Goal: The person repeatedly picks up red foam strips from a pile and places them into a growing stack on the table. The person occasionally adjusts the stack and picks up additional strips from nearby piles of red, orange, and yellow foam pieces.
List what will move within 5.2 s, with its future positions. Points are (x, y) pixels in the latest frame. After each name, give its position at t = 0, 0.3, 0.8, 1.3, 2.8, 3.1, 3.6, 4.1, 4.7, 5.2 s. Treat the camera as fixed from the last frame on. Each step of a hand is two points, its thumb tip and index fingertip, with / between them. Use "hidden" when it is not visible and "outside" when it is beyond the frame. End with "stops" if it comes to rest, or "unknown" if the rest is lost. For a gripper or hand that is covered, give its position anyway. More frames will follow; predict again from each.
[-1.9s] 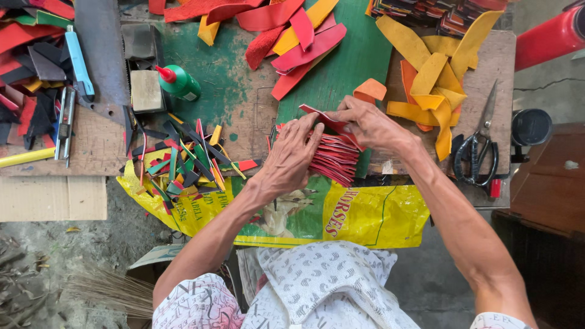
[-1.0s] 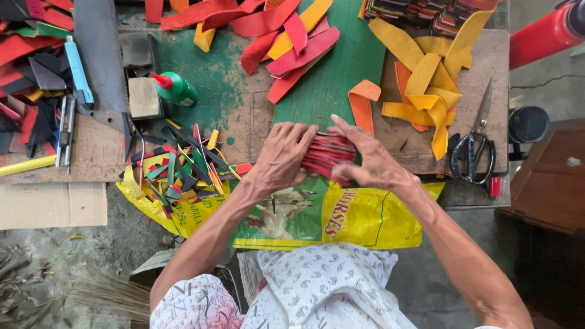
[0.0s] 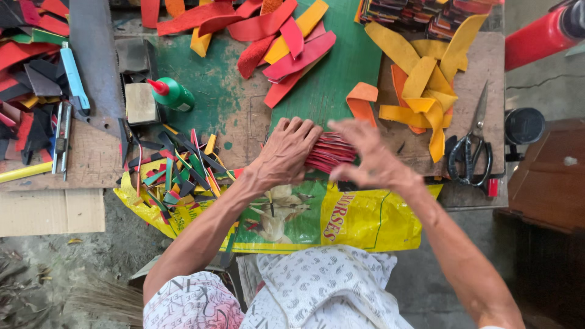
stack of red foam strips: (324, 152) (328, 151) (325, 152) (313, 148) (307, 153) (307, 157) (305, 169) (307, 172) (315, 163) (314, 155)
folded orange foam strip: (361, 99) (366, 111) (441, 78) stops
red foam strip: hidden hidden hidden outside (291, 63) (299, 81) (286, 79) (286, 79) (304, 100) (315, 103)
red foam strip: (261, 24) (261, 24) (261, 24) (244, 24) (331, 116) (327, 115) (339, 130) (313, 80) (312, 88) (319, 96)
left hand: (303, 165)/(319, 130) (305, 164)/(322, 128) (303, 167)/(318, 132) (291, 166)/(305, 128) (287, 170)/(299, 130) (284, 174)/(297, 135) (283, 186)/(297, 147) (285, 189)/(301, 149) (291, 178)/(308, 143) (292, 175)/(304, 134)
right hand: (333, 178)/(334, 127) (367, 99)/(354, 91) (379, 77)/(370, 62) (272, 39)/(261, 12) (326, 111)/(324, 101) (322, 101)/(319, 93) (346, 112)/(343, 94) (347, 75)/(333, 69) (345, 94)/(328, 76) (334, 122)/(329, 82)

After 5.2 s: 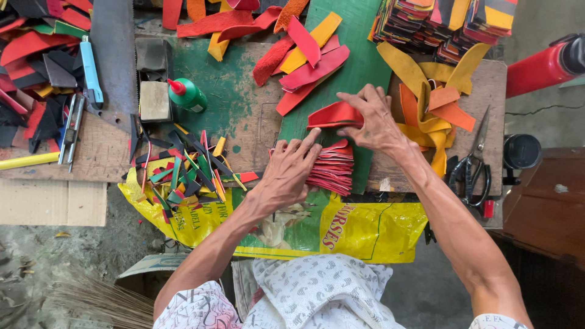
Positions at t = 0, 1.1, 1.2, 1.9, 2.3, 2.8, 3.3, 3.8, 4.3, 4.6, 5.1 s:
stack of red foam strips: (324, 166) (337, 165) (337, 165) (331, 166) (330, 153) (330, 146) (327, 119) (239, 105) (303, 158) stops
red foam strip: (335, 119) (348, 120) (349, 120) hidden hidden hidden hidden hidden hidden hidden hidden
pink-red foam strip: (304, 40) (304, 40) (304, 40) (304, 40) (304, 40) (304, 40) (304, 40) (304, 40) (294, 38) (312, 59) (319, 108)
pink-red foam strip: (315, 70) (315, 70) (315, 70) (315, 70) (315, 70) (315, 70) (315, 70) (315, 70) (315, 70) (315, 70) (306, 97)
left hand: (301, 184)/(317, 146) (321, 187)/(330, 144) (320, 187)/(330, 143) (315, 178)/(332, 145) (319, 179)/(322, 117) (316, 171)/(325, 112) (312, 146)/(309, 99) (260, 151)/(213, 95) (292, 183)/(306, 135) stops
right hand: (344, 135)/(342, 98) (354, 117)/(348, 112) (355, 120)/(350, 114) (342, 151)/(325, 138) (342, 184)/(348, 130) (336, 186)/(352, 134) (372, 153)/(394, 112) (315, 162)/(304, 143) (302, 54)/(314, 32) (328, 43)/(329, 47) (325, 92)/(320, 78)

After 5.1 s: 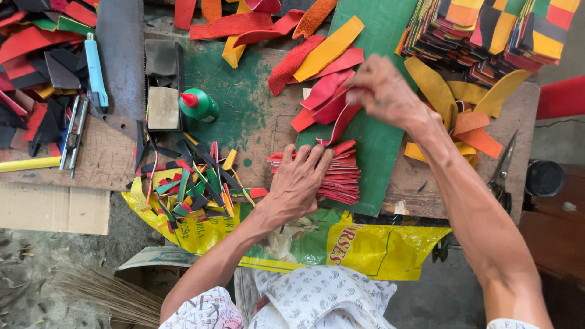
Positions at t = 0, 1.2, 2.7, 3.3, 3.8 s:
stack of red foam strips: (325, 172) (325, 172) (296, 147) (291, 150) (290, 154)
pink-red foam strip: (344, 119) (360, 126) (348, 147) (373, 135) (353, 144)
pink-red foam strip: (331, 108) (329, 130) (346, 160) (352, 155) (350, 165)
yellow foam strip: (330, 48) (426, 149) (441, 161) stops
left hand: (308, 194)/(329, 150) (307, 194)/(328, 148) (281, 145)/(307, 131) (281, 156)/(305, 132) (284, 155)/(303, 138)
right hand: (350, 101)/(347, 86) (431, 133)/(426, 111) (355, 134)/(358, 114) (378, 147)/(374, 139) (360, 140)/(343, 128)

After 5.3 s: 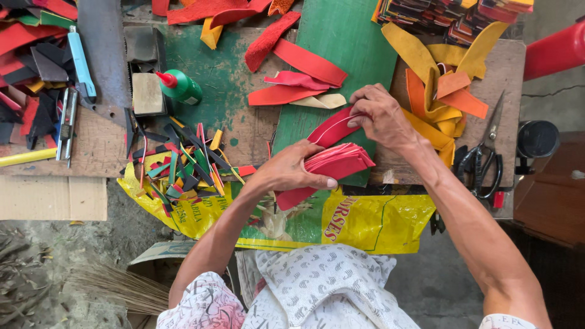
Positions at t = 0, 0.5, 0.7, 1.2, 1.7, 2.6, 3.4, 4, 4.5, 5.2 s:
stack of red foam strips: (329, 169) (331, 164) (329, 182) (336, 155) (330, 143) (333, 147) (321, 145) (323, 145) (283, 109) (230, 111)
pink-red foam strip: (336, 131) (333, 127) (337, 113) (318, 114) hidden hidden hidden hidden hidden hidden
pink-red foam strip: (329, 126) (328, 123) (326, 122) (311, 112) hidden hidden hidden hidden hidden hidden
red foam strip: (310, 62) (310, 62) (310, 62) (310, 62) (310, 62) (310, 62) (300, 46) (291, 88) (327, 87) hidden
pink foam strip: (297, 80) (297, 80) (297, 80) (297, 80) (297, 80) (297, 80) (297, 80) (281, 73) hidden hidden
left hand: (333, 186)/(327, 153) (332, 187)/(321, 144) (318, 208)/(330, 161) (325, 169)/(349, 131) (314, 169)/(315, 110) (316, 170)/(319, 116) (295, 168)/(310, 119) (301, 167)/(313, 124) (270, 124)/(284, 107) (225, 136)/(230, 107)
right hand: (354, 123)/(357, 115) (351, 130)/(349, 117) (349, 120)/(350, 112) (353, 126)/(329, 110) (333, 171)/(342, 117) (333, 177)/(354, 116) (319, 53)/(318, 47) (312, 93)/(303, 71) (321, 101)/(324, 70) (312, 88)/(308, 68)

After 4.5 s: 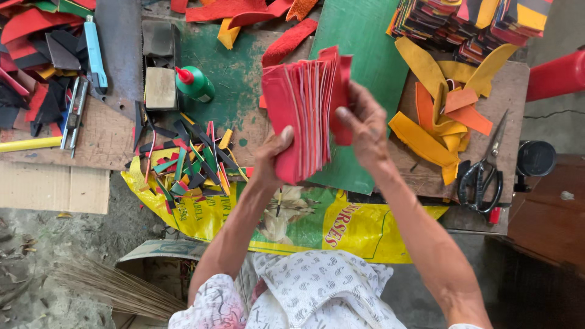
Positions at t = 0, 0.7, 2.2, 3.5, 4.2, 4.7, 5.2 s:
stack of red foam strips: (300, 117) (248, 116) (340, 164) (328, 152) (309, 115) (311, 127) (331, 156)
red foam strip: (263, 101) (306, 100) hidden hidden hidden hidden hidden
cream foam strip: (331, 110) (331, 110) (314, 103) (426, 120) stops
rough red foam strip: (288, 42) (288, 42) (288, 42) (305, 31) (347, 98) hidden hidden
left hand: (289, 131)/(299, 115) (243, 139)/(247, 113) (319, 187)/(342, 138) (308, 178)/(328, 126) (295, 138)/(313, 102) (315, 151)/(309, 95) (320, 183)/(325, 124)
right hand: (337, 111)/(341, 82) (328, 99)/(326, 79) (333, 119)/(335, 105) (303, 34)/(305, 17) (348, 94)/(343, 96) (335, 122)/(314, 110) (295, 30)/(291, 28)

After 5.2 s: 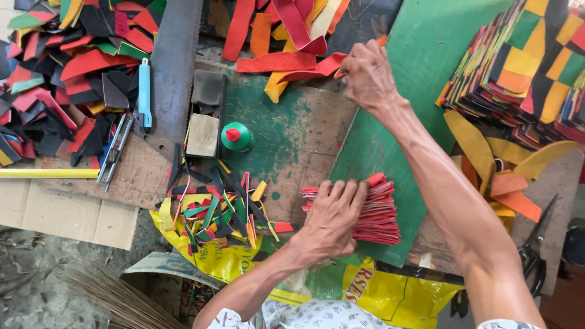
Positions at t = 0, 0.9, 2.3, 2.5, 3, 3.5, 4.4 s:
stack of red foam strips: (364, 210) (362, 206) (364, 204) (365, 209) (363, 208) (322, 163) (323, 161)
rough orange foam strip: (362, 55) (458, 192) stops
long red foam strip: (276, 63) (276, 63) (268, 54) (293, 58) (427, 39) (385, 144) (385, 144)
twisted red foam strip: (313, 71) (313, 71) (317, 70) (326, 72) (442, 124) (406, 196) (406, 196)
bunch of mixed-color foam strips: (311, 20) (311, 20) (311, 20) (311, 20) (311, 20) (311, 20) outside
left hand: (347, 233)/(363, 178) (345, 236)/(360, 176) (346, 232)/(362, 177) (345, 234)/(364, 179) (351, 234)/(358, 171) (331, 182)/(324, 127) (328, 181)/(327, 126)
right hand: (345, 74)/(341, 71) (314, 81)/(304, 75) (301, 88)/(301, 58) (296, 71)/(300, 56) (421, 106)/(433, 82) outside outside

